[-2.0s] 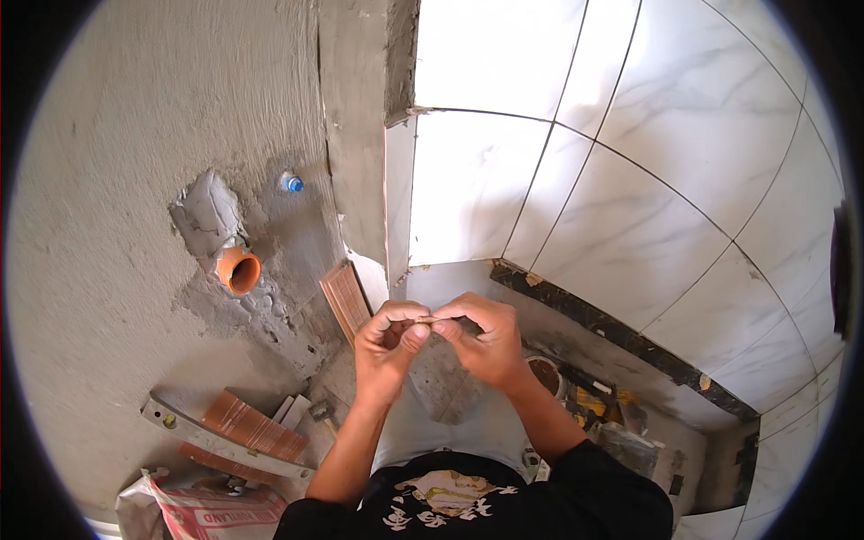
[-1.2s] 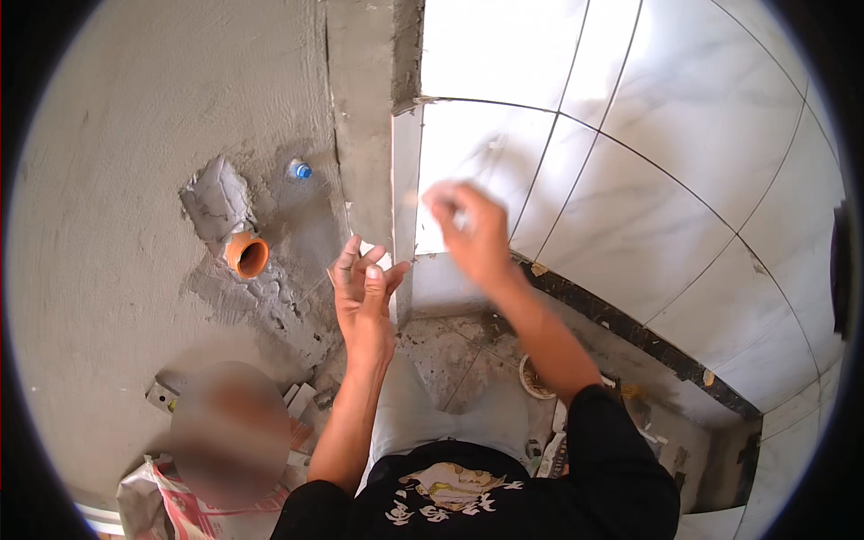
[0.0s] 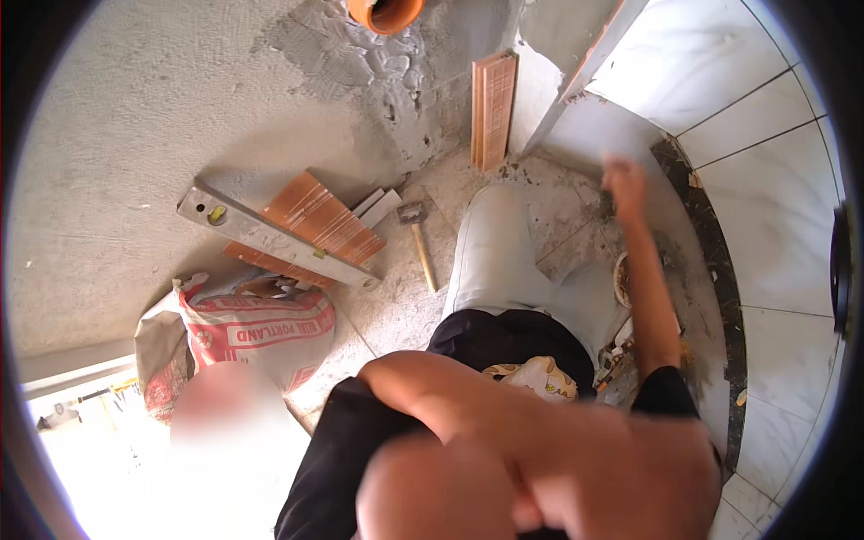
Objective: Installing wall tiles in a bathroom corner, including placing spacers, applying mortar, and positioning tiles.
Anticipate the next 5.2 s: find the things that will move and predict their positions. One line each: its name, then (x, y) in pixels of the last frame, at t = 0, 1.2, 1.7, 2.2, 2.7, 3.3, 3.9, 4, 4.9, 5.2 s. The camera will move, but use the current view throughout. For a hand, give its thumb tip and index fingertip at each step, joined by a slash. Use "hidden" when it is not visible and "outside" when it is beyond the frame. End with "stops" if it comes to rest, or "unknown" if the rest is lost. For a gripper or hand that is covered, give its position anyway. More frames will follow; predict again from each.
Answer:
narrow white tile strip with terracotta back: (494, 111) (494, 111) (494, 111) (504, 106) (495, 104) (546, 153) outside hidden hidden hidden
left hand: (523, 370)/(596, 305) outside outside (497, 108)/(489, 72) (491, 99)/(488, 78) (501, 63)/(531, 37) unknown
right hand: (627, 166)/(625, 166) (632, 304)/(633, 303) (611, 345)/(614, 346) (636, 342)/(626, 346) (635, 342)/(634, 349) (599, 219)/(564, 216) (625, 167)/(617, 147) (667, 116)/(657, 92) (581, 288)/(575, 290) (577, 287)/(571, 288)

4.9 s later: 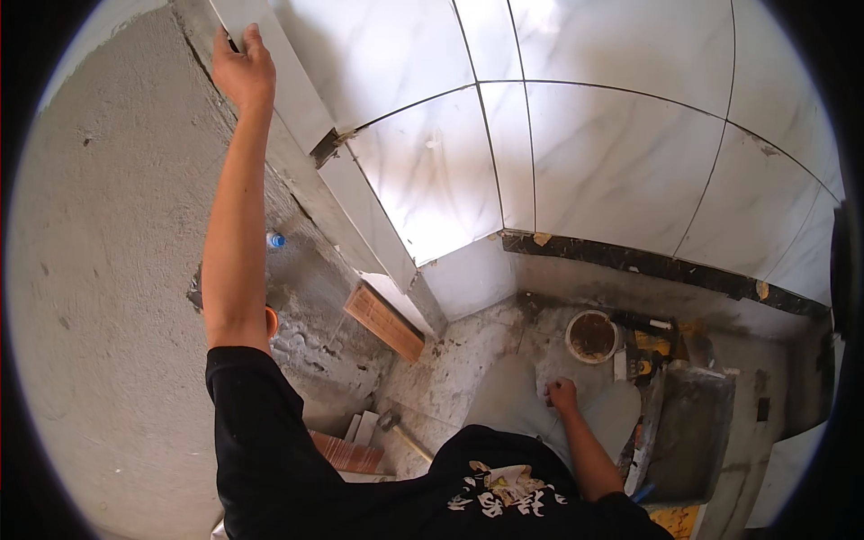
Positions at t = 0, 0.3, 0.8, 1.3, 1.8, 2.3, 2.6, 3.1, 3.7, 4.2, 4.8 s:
narrow white tile strip with terracotta back: (279, 70) (283, 75) (289, 83) (290, 84) (288, 81) (276, 57) (269, 68) (257, 84) (263, 88) (256, 83) (260, 69)
left hand: (254, 24)/(233, 27) (253, 30)/(237, 35) (264, 31)/(246, 38) (262, 37)/(246, 35) (255, 39)/(228, 32) (251, 48)/(229, 39) (245, 57)/(223, 49) (221, 59)/(203, 57) (221, 57)/(205, 54) (219, 55)/(202, 50) (230, 53)/(211, 48)

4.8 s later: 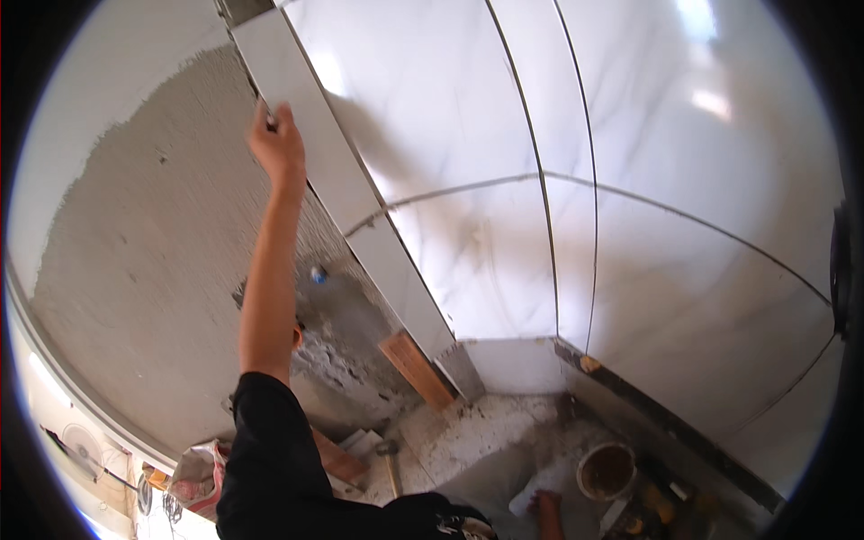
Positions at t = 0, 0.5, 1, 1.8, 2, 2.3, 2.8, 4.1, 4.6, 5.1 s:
narrow white tile strip with terracotta back: (312, 124) (314, 127) (313, 128) (319, 134) (320, 134) (321, 134) (323, 152) (333, 127) (375, 193) (447, 372)
left hand: (284, 105)/(272, 94) (288, 111)/(272, 106) (294, 102)/(279, 93) (283, 101)/(275, 94) (281, 101)/(276, 93) (282, 100)/(278, 91) (282, 100)/(277, 90) (312, 98)/(303, 91) (310, 103)/(309, 85) unknown
right hand: (538, 492)/(536, 492) (542, 476)/(538, 477) (541, 491)/(540, 491) (541, 493)/(542, 493) (542, 492)/(543, 492) (542, 491)/(542, 491) (544, 490)/(543, 489) (550, 503)/(549, 507) (443, 442)/(449, 441) (497, 510)/(500, 487)

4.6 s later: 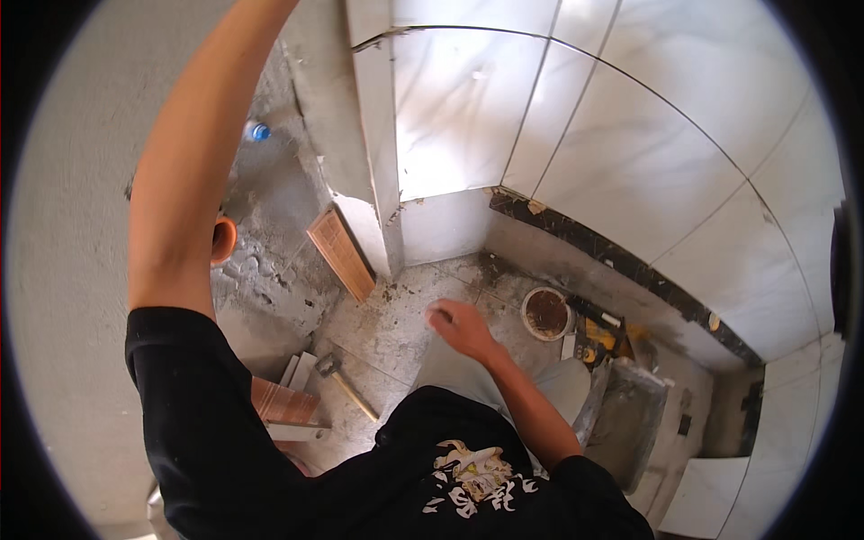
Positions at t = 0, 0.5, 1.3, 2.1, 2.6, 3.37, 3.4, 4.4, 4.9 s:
narrow white tile strip with terracotta back: (369, 16) (514, 199) (613, 413) (593, 364) (628, 361) (631, 380) (631, 380) (627, 405) (634, 426)
blue-handled trowel: hidden (615, 468) (588, 471) (597, 446) (592, 448) (590, 466) (590, 466) (637, 464) (659, 424)
right hand: (433, 315)/(434, 313) (563, 338)/(540, 323) (580, 469)/(581, 478) (592, 448)/(586, 459) (585, 459)/(588, 464) (587, 465)/(584, 476) (586, 465)/(584, 475) (638, 465)/(627, 469) (645, 430)/(645, 440)

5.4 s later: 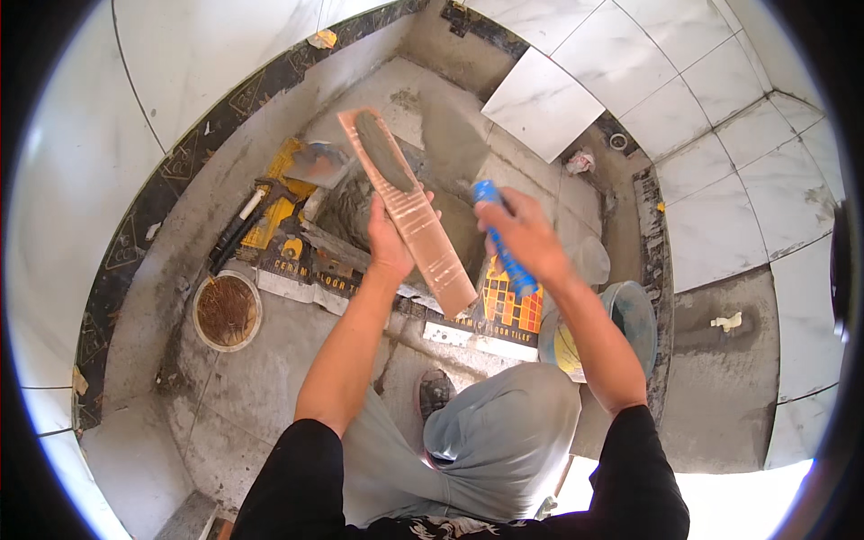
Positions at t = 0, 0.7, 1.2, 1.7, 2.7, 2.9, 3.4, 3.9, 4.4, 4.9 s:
narrow white tile strip with terracotta back: (408, 211) (321, 209) (323, 208) (326, 213) (358, 195) (349, 191) (315, 216) (330, 212) (320, 216) (323, 213)
blue-handled trowel: (477, 185) (405, 246) (446, 251) (430, 250) (447, 235) (488, 208) (443, 262) (433, 229) (423, 234) (415, 243)
left hand: (373, 194)/(408, 182) (290, 185)/(323, 170) (283, 183)/(319, 169) (291, 189)/(327, 179) (325, 183)/(351, 162) (312, 178)/(338, 159) (279, 193)/(305, 172) (295, 188)/(323, 170) (286, 193)/(315, 176) (286, 194)/(315, 176)
right hand: (477, 208)/(482, 218) (403, 257)/(415, 269) (445, 265)/(454, 261) (435, 253)/(439, 265) (460, 263)/(469, 232) (484, 252)/(489, 241) (455, 275)/(457, 265) (442, 248)/(450, 243) (435, 249)/(446, 246) (416, 240)/(422, 256)

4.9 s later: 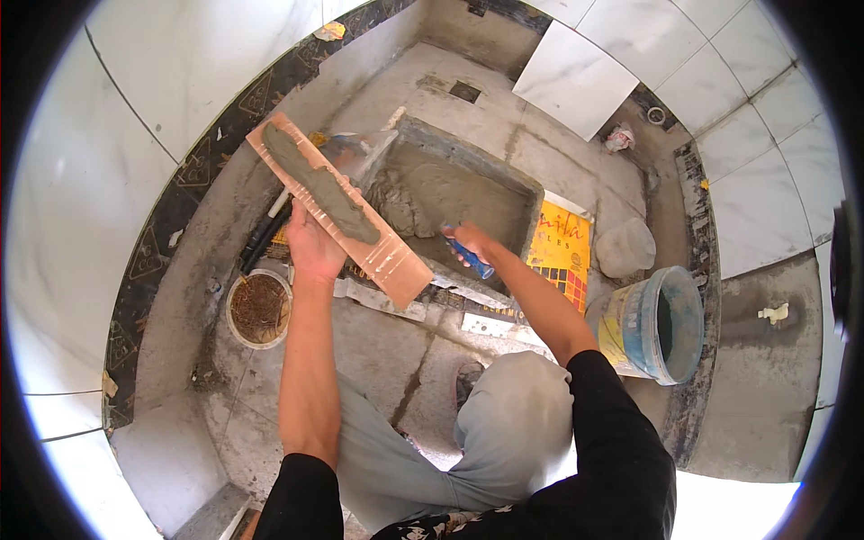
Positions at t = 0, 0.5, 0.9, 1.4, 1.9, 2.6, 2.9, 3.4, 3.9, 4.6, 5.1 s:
narrow white tile strip with terracotta back: (339, 209) (352, 193) (363, 189) (357, 189) (354, 188) (360, 185) (357, 185) (359, 178) (359, 178) (397, 181) (428, 228)
blue-handled trowel: (443, 234) (500, 220) (494, 235) (500, 240) (465, 227) (457, 219) (465, 243) (533, 238) (518, 275) (547, 162) (530, 87)
left hand: (299, 194)/(327, 173) (312, 188)/(339, 162) (324, 182)/(349, 157) (310, 184)/(334, 157) (305, 188)/(335, 160) (314, 198)/(338, 159) (313, 198)/(337, 160) (302, 184)/(339, 148) (304, 179)/(342, 144) (341, 168)/(381, 127) (312, 229)/(424, 174)
right hand: (444, 231)/(451, 246) (516, 230)/(515, 243) (516, 272)/(525, 244) (508, 271)/(520, 245) (465, 269)/(484, 253) (457, 261)/(473, 252) (469, 286)/(483, 278) (548, 273)/(531, 275) (551, 270)/(538, 299) (547, 210)/(550, 201) (557, 146)/(547, 127)

